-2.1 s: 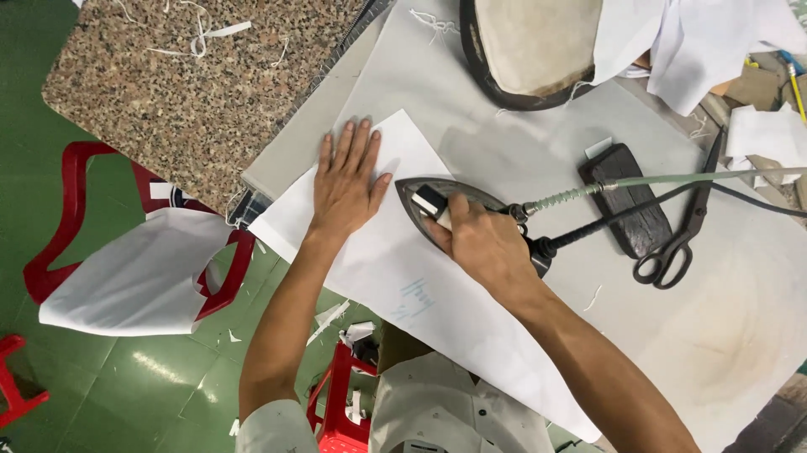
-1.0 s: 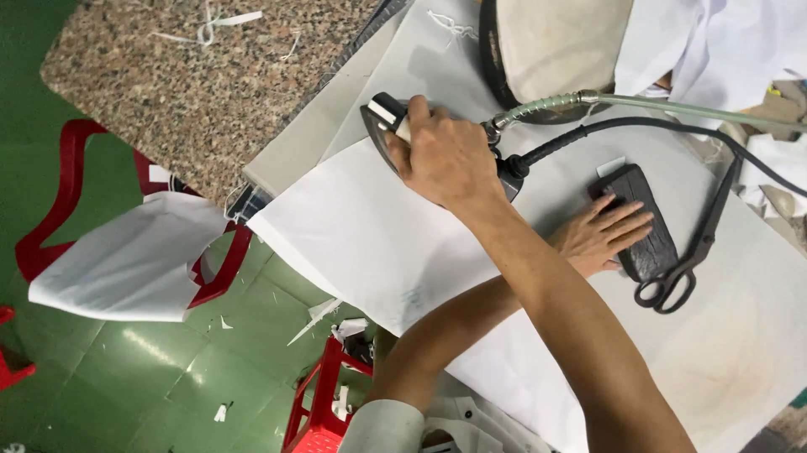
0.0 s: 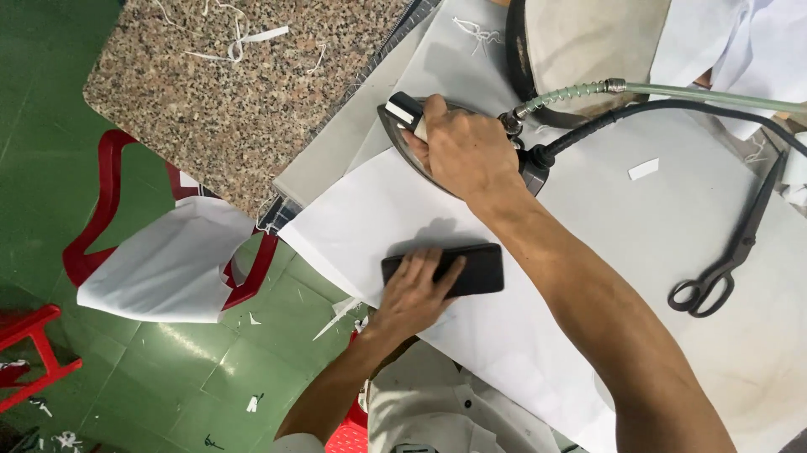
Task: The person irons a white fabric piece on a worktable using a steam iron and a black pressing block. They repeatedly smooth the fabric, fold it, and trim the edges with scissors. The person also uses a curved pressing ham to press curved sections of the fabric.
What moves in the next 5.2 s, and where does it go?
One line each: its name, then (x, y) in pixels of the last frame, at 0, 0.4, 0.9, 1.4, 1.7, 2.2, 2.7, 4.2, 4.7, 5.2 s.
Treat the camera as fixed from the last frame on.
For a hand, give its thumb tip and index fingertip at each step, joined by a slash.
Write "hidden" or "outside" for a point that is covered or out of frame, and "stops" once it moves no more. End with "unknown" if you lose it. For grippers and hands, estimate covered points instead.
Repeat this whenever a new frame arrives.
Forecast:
steam iron: (456, 151) (449, 133) (510, 228) (581, 306) (575, 305) (608, 337) (618, 348) (614, 369) (613, 354) (628, 365)
black pressing block: (444, 271) (398, 258) (400, 233) (414, 247) stops
left hand: (456, 292)/(463, 262) (420, 278)/(409, 244) (411, 244)/(395, 211) (588, 412)/(583, 399) (642, 409)/(611, 366) (653, 432)/(637, 391) (652, 438)/(636, 393) outside/(627, 419) outside/(636, 447) (471, 302)/(461, 282)
right hand: (408, 138)/(442, 123) (394, 111)/(435, 101) (473, 212)/(500, 202) (551, 302)/(572, 289) (547, 295)/(575, 286) (579, 330)/(606, 321) (590, 343)/(619, 337) (591, 362)/(616, 357) (590, 343)/(616, 338) (603, 368)/(622, 348)

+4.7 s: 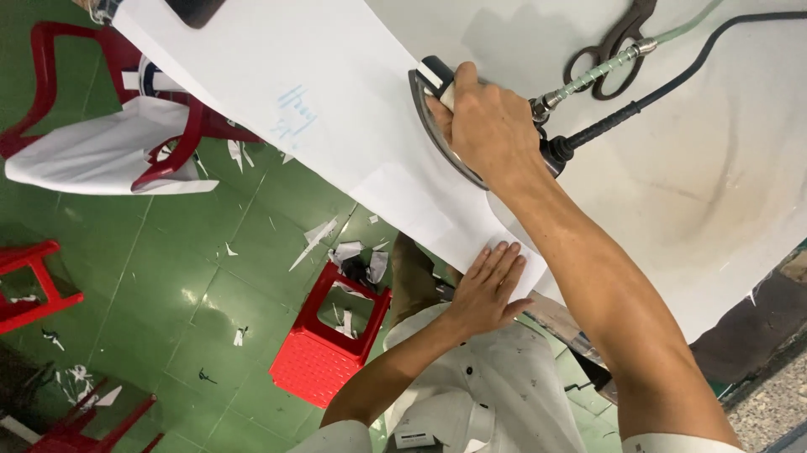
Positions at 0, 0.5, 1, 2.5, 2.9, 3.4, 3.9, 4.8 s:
steam iron: (479, 131) (480, 123) (462, 102) (670, 192) (675, 187) stops
black pressing block: (194, 10) (194, 10) outside (457, 45) outside stops
white fabric piece with blue writing: (334, 113) (334, 113) (334, 113) (334, 113) (376, 138) (370, 135) (314, 82) (315, 62)
left hand: (534, 301)/(523, 258) (315, 84)/(274, 29) outside (442, 82)/(480, 46) (346, 23)/outside (330, 15)/outside outside (457, 227)/(464, 180)
right hand: (432, 98)/(468, 95) (430, 106)/(465, 94) (418, 81)/(451, 78) (616, 224)/(688, 195) (469, 221)/(507, 203) (422, 234)/(458, 213) (472, 213)/(506, 194) (698, 129)/(717, 155)

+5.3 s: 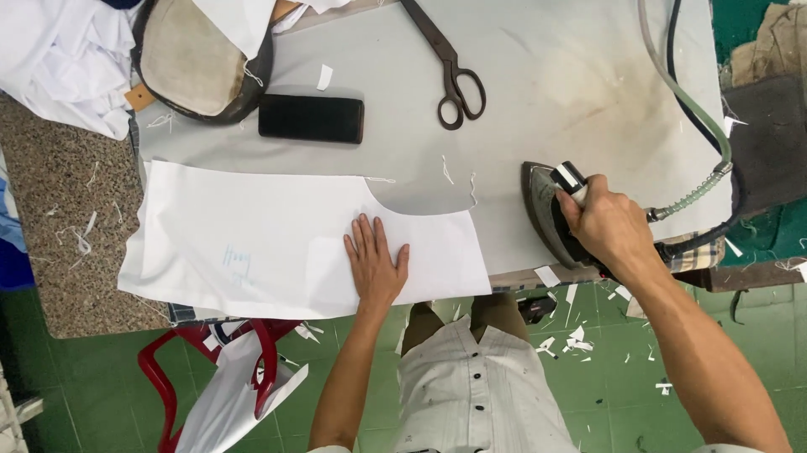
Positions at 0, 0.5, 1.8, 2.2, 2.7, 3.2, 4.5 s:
steam iron: (580, 216) (572, 199) (452, 244) (454, 212) (454, 214) (452, 221) (390, 202)
black pressing block: (311, 118) (311, 118) (311, 118) (311, 118) (317, 135) (258, 263) (261, 257)
left hand: (407, 246)/(377, 219) (405, 245)/(376, 220) (396, 244)/(369, 206) (386, 234)/(361, 198) (333, 161)/(315, 118) (292, 258)/(258, 241) (281, 270)/(253, 254)
right hand: (558, 199)/(590, 198) (552, 178)/(583, 173) (416, 249)/(438, 226) (422, 218)/(443, 196) (423, 219)/(445, 203) (418, 222)/(447, 204) (349, 201)/(377, 189)

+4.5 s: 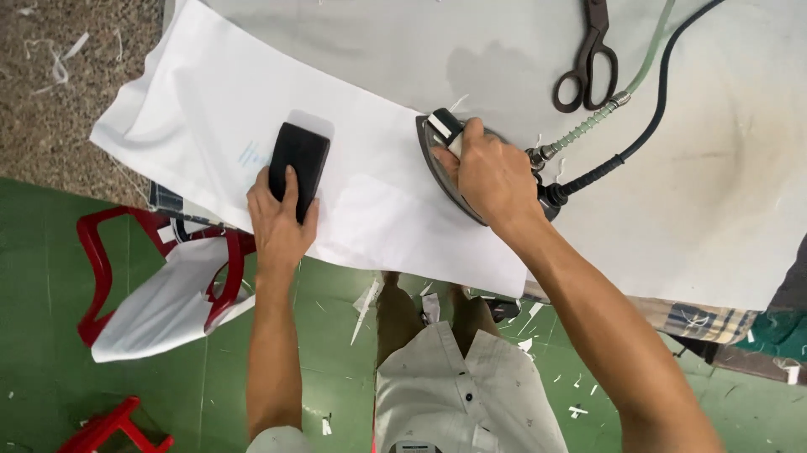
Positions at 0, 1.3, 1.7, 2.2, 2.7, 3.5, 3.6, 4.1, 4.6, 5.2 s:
steam iron: (482, 171) (474, 163) (479, 172) (537, 211) (645, 202) (655, 195) (661, 193) (496, 148) (417, 133) (477, 157)
black pressing block: (295, 174) (317, 163) (323, 172) (351, 177) (517, 210) (465, 183) (413, 160) (261, 100) (258, 96) (306, 131)
left hand: (314, 198)/(292, 168) (340, 179)/(314, 148) (348, 185)/(318, 160) (372, 196)/(366, 157) (525, 234)/(551, 208) (460, 201)/(501, 184) (426, 183)/(449, 154) (276, 100)/(258, 79) (280, 102)/(258, 79) (312, 157)/(318, 104)
right hand: (438, 152)/(474, 151) (434, 144)/(468, 143) (445, 154)/(472, 152) (512, 212)/(540, 208) (667, 170)/(697, 170) (671, 212)/(716, 168) (678, 168)/(688, 161) (457, 129)/(481, 90) (358, 120)/(391, 113) (438, 133)/(469, 131)

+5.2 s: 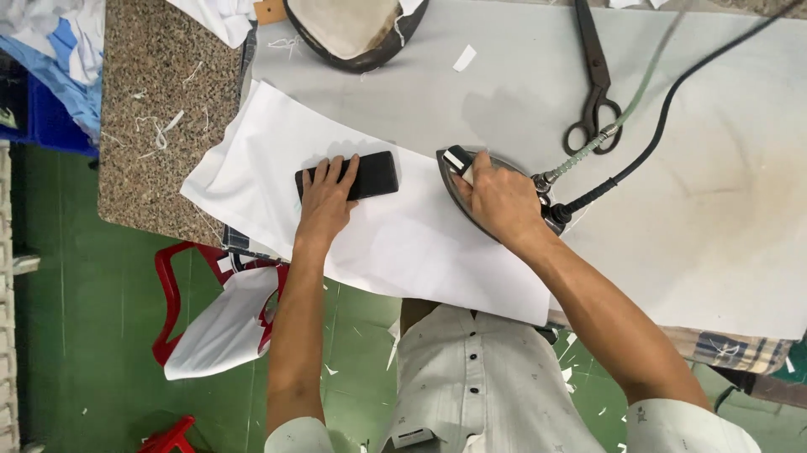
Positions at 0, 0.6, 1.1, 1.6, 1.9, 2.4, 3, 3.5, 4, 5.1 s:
steam iron: (494, 196) (672, 241) (711, 208) (712, 215) stops
black pressing block: (348, 179) (468, 181) (457, 109) (461, 90) stops
white fabric piece with blue writing: (372, 220) (372, 220) (372, 220) (372, 220) (372, 220) (372, 220) (356, 206) (342, 192) (341, 194) (336, 187)
large dark tailor's scissors: (598, 83) (598, 83) (598, 83) (598, 89) (579, 153) (505, 242) (515, 233) (558, 266) (537, 336) (491, 303)
left hand: (353, 200)/(358, 157) (465, 206)/(487, 165) (459, 141)/(473, 87) (405, 201)/(375, 175) (406, 191)/(375, 166) (407, 190)/(376, 167) (387, 177)/(355, 153) (383, 183)/(348, 157) (491, 310)/(485, 293) (475, 263)/(477, 260)
right hand: (457, 181)/(484, 178) (690, 205)/(722, 222) (731, 242)/(760, 214) (577, 164)/(608, 103) (552, 212)/(578, 191) (513, 276)/(518, 287) (513, 278)/(521, 277) (558, 315)/(564, 302) (549, 388)/(557, 392) (489, 348)/(487, 340)

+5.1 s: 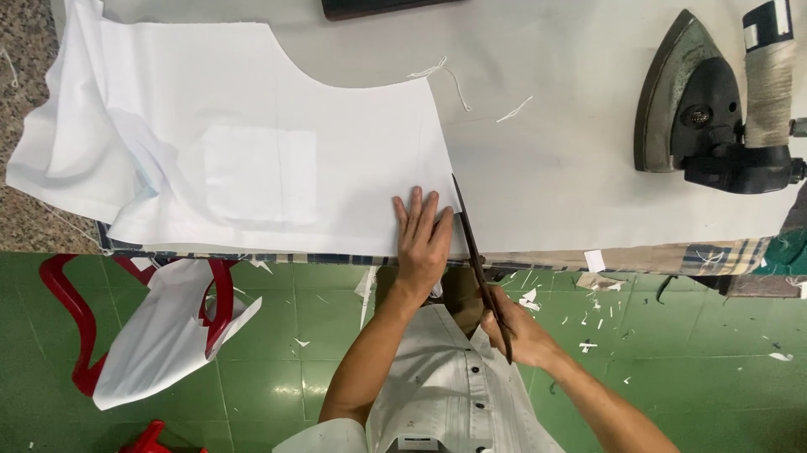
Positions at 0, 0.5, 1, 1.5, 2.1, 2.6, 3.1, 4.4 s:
white fabric piece with blue writing: (246, 145) (246, 145) (246, 145) (246, 145) (246, 145) (246, 145) (246, 145) (257, 159)
large dark tailor's scissors: (478, 262) (472, 254) (474, 245) (463, 221) (459, 198) (451, 173) (508, 162) outside
left hand: (448, 214)/(450, 210) (445, 214)/(450, 209) (445, 213)/(450, 208) (445, 215)/(450, 209) (446, 217)/(450, 210) (445, 217)/(448, 212) (451, 216)/(442, 200) (368, 255)/(371, 244)
right hand: (482, 314)/(473, 299) (482, 299)/(469, 303) (486, 292)/(478, 298) (466, 271)/(465, 279) (462, 245)/(463, 255) (453, 224)/(456, 234) (509, 219)/(496, 208) (434, 147)/(445, 148)

